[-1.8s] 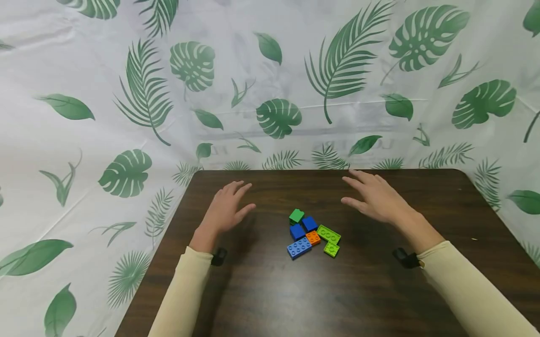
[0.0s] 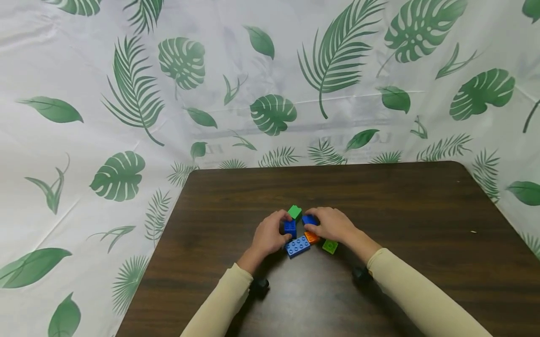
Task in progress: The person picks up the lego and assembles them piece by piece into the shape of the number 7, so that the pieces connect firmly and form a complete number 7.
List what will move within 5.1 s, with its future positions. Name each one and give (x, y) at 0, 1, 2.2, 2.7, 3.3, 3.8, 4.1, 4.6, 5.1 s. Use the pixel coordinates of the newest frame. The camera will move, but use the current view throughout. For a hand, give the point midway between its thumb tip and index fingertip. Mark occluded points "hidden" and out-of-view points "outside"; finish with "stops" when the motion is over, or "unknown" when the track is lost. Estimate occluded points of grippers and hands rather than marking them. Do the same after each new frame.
dark blue square brick: (309, 221) (296, 216) (290, 223) stops
right hand: (307, 221) (299, 215) (292, 222) (292, 223) (298, 214) (299, 210) (298, 213) (304, 213) (308, 213)

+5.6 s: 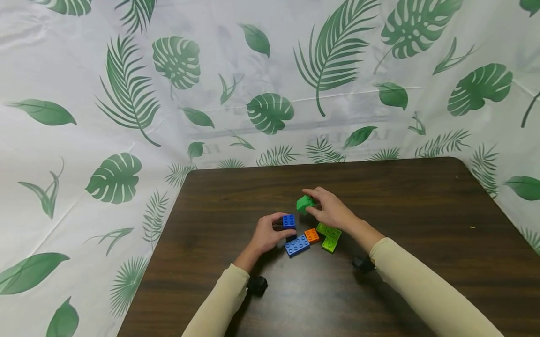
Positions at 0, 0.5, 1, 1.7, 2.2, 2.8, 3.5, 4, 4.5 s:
green square brick: (305, 204) (292, 210) (288, 215) stops
long lime green brick: (329, 231) hidden hidden hidden hidden (327, 230) (328, 232) (328, 227) (325, 210)
right hand: (306, 201) (293, 208) (289, 215) (288, 215) (289, 214) (332, 227) (336, 233) (338, 227) (334, 209)

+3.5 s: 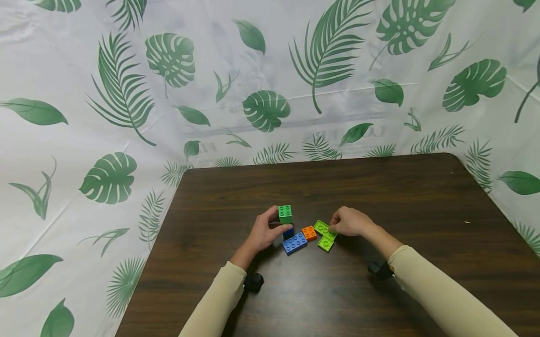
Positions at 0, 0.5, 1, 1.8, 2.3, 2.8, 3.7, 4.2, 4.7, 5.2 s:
long lime green brick: (325, 229) (325, 225) (321, 208) (303, 194) (280, 205) (279, 209) stops
right hand: (333, 230) (335, 225) (330, 206) (309, 200) (285, 207) (283, 210) (284, 211) (284, 210) (286, 210) (308, 223)

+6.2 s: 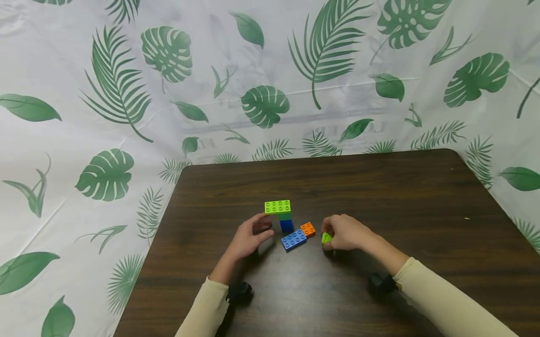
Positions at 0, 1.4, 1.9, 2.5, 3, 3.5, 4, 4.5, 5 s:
small lime green square brick: (327, 239) (267, 238) (257, 212) (259, 208) (258, 207) (258, 213) stops
long light blue brick: (294, 240) (292, 242) (294, 244) (284, 246) (278, 201) (266, 202) stops
left hand: (274, 223) (271, 232) (259, 205) (262, 200) (262, 198) (261, 196) (262, 196) (264, 199) (266, 200)
right hand: (326, 241) (294, 243) (299, 242) (290, 245) (283, 204) (271, 203) (269, 204) (273, 196) (272, 198)

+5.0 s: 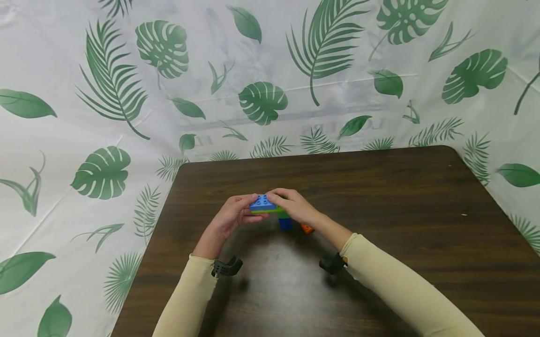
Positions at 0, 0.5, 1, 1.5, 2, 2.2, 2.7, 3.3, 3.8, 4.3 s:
orange square brick: (307, 228) (307, 228) (307, 228) (307, 228) (307, 228) (307, 228) (308, 225) (309, 228) (305, 209) (293, 196)
right hand: (270, 195) (270, 196) (270, 195) (271, 196) (279, 191) (288, 192) (306, 227) (308, 229) (305, 211) (293, 197)

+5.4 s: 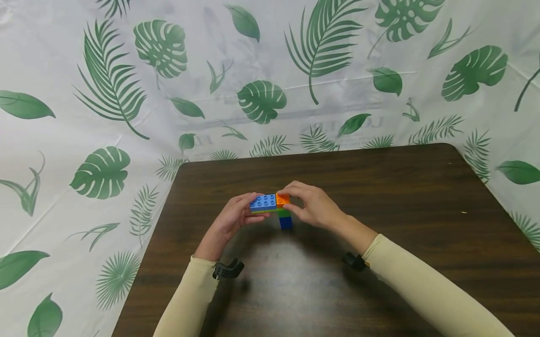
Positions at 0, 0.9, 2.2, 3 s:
dark blue square brick: (286, 227) (287, 227) (291, 233) (305, 249)
dark blue square brick: (285, 221) (286, 221) (290, 223) (302, 232)
green square brick: (284, 213) (285, 214) (289, 213) (299, 218)
long lime green brick: (278, 211) (278, 211) (280, 207) (289, 208)
small lime green square brick: (257, 213) (258, 212) (264, 209) (274, 210)
long light blue brick: (263, 202) (264, 202) (269, 198) (278, 202)
orange square brick: (283, 199) (283, 200) (288, 196) (295, 200)
left hand: (263, 195) (263, 196) (262, 198) (269, 207)
right hand: (283, 202) (283, 203) (290, 197) (301, 200)

